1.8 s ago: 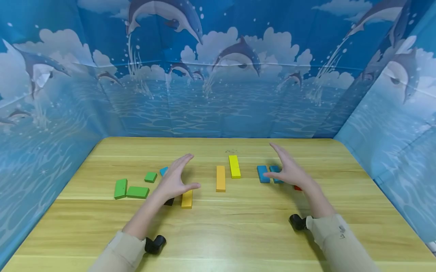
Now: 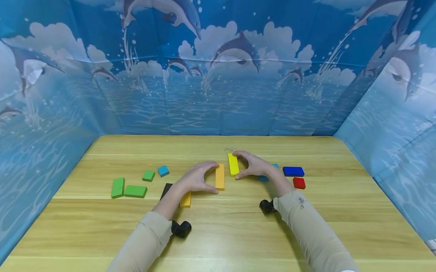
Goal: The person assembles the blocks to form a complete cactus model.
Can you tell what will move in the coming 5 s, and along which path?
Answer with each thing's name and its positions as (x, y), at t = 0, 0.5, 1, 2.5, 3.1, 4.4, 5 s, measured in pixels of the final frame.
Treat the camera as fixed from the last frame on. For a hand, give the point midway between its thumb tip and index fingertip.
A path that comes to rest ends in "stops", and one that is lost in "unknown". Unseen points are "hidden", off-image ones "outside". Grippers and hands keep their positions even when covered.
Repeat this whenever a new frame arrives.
long orange block: (219, 177) (220, 177) (222, 178) (234, 238) (236, 242) stops
long yellow block: (234, 164) hidden hidden (233, 164) hidden (233, 187) (233, 199)
left hand: (226, 177) (226, 177) (227, 178) (241, 240) (242, 244) (242, 245) (241, 233)

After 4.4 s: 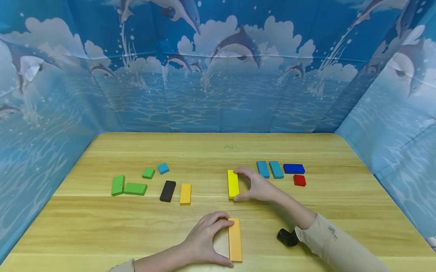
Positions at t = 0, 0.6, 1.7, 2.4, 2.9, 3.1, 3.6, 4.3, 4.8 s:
long yellow block: (233, 184) (233, 197) (232, 199) (232, 203) stops
left hand: (241, 243) (241, 231) (240, 226) (240, 221) stops
right hand: (240, 184) (239, 198) (241, 194) (239, 197) (239, 199) (240, 200) (240, 201) (284, 173) (306, 177)

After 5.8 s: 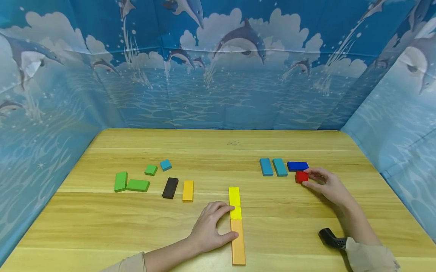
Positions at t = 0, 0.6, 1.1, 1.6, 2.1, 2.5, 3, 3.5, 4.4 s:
red square block: (302, 177) (259, 169) (235, 175) (233, 176) (233, 179) stops
right hand: (310, 177) (267, 170) (244, 175) (241, 177) (242, 176) (242, 179) (242, 180) (242, 179) (303, 157)

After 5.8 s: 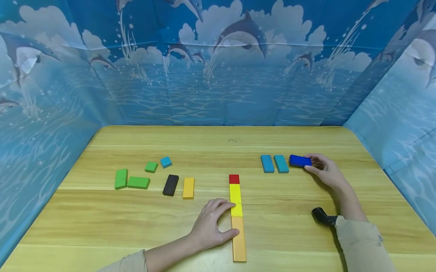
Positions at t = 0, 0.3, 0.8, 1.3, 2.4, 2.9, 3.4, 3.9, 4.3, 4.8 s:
dark blue block: (300, 161) (291, 164) (264, 183) (253, 194) stops
teal rectangular block: (281, 164) (281, 164) (281, 164) (281, 164) (281, 164) (281, 164) (281, 164) (282, 164) (274, 166) (262, 176)
right hand: (312, 161) (302, 165) (275, 183) (263, 194) (263, 194) (286, 163) (289, 162) (289, 162) (281, 165) (269, 175)

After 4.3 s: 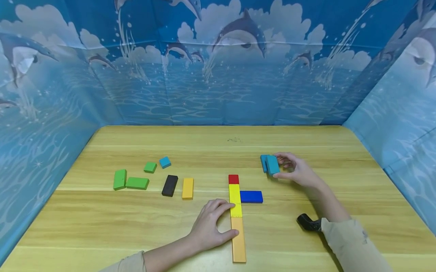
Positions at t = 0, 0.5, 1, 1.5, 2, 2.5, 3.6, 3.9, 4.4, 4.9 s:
teal rectangular block: (273, 165) (262, 176) (259, 178) stops
right hand: (281, 165) (269, 174) (266, 178) (265, 178) (265, 176) (266, 176) (266, 177) (269, 172) (276, 162) (275, 162)

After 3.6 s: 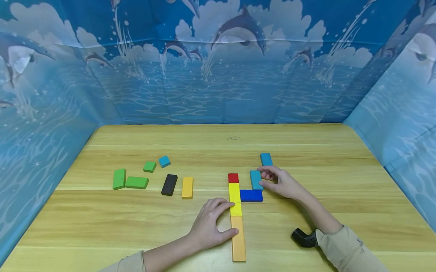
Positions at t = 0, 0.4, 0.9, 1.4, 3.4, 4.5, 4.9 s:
teal rectangular block: (266, 160) (266, 160) (266, 160) (267, 161) (253, 161) stops
right hand: (265, 176) (269, 171) (275, 161) (275, 161) (262, 159) (261, 169) (261, 170)

